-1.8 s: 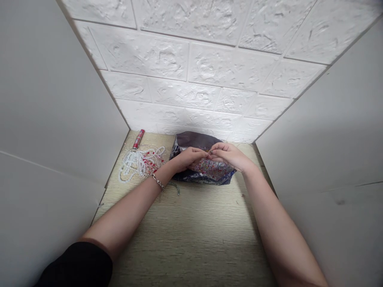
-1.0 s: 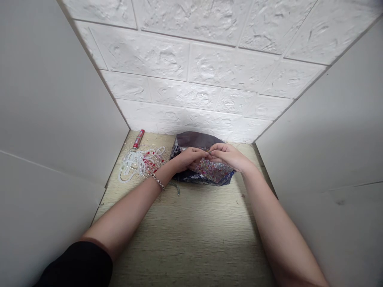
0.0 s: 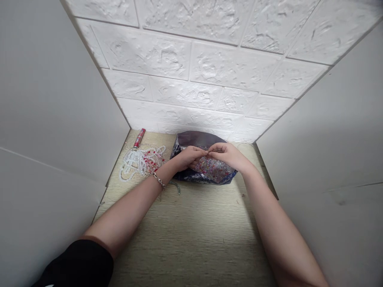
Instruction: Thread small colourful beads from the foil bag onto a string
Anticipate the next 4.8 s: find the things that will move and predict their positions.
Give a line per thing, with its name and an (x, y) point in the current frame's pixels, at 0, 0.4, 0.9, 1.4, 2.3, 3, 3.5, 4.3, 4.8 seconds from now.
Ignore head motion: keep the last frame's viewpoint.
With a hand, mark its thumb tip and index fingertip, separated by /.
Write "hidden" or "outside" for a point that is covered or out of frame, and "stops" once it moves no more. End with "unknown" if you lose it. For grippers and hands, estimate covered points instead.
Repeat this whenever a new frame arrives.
right hand: (211, 155)/(207, 155) (212, 154)/(209, 154) (211, 153)/(208, 153) (213, 153)/(209, 153) (213, 153)/(208, 153) (214, 144)/(216, 155) (213, 153)/(209, 154) (216, 142)/(219, 155) (212, 153)/(209, 151)

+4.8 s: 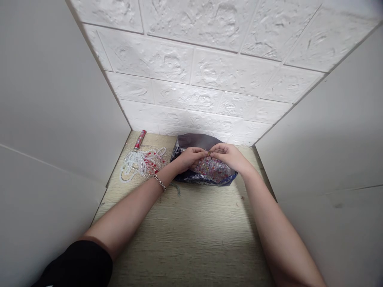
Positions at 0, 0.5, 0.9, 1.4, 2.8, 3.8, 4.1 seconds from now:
right hand: (212, 155)/(210, 153) (211, 157)/(211, 153) (211, 157)/(209, 154) (210, 158)/(210, 154) (213, 149)/(210, 153) (215, 165)/(210, 166) (213, 163)/(211, 165)

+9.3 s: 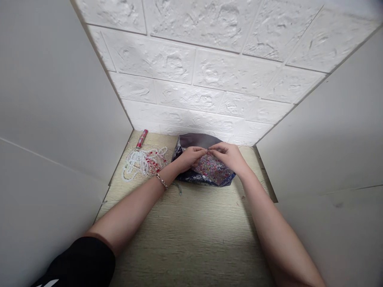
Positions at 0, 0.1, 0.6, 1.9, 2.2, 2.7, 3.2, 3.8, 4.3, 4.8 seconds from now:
right hand: (213, 152)/(208, 150) (213, 152)/(208, 151) (212, 153)/(208, 152) (212, 154)/(208, 153) (213, 153)/(209, 152) (211, 154)/(208, 152) (211, 153)/(207, 152) (211, 152)/(208, 153) (213, 151)/(213, 152) (221, 142)/(217, 147)

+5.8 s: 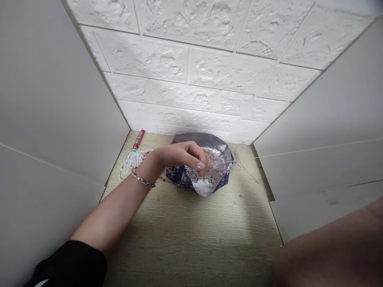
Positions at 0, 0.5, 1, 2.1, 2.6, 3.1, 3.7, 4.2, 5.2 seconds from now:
thin beading string: (257, 157) (301, 108) (236, 144) (190, 147) (200, 135) (196, 152) (182, 162) stops
left hand: (204, 172)/(200, 175) (198, 130)/(195, 146) (222, 157)/(230, 135) (195, 109)/(193, 125) (201, 121)/(197, 134) (199, 152)/(191, 160) (182, 162)/(171, 168) (184, 163)/(173, 169) (179, 163)/(171, 169)

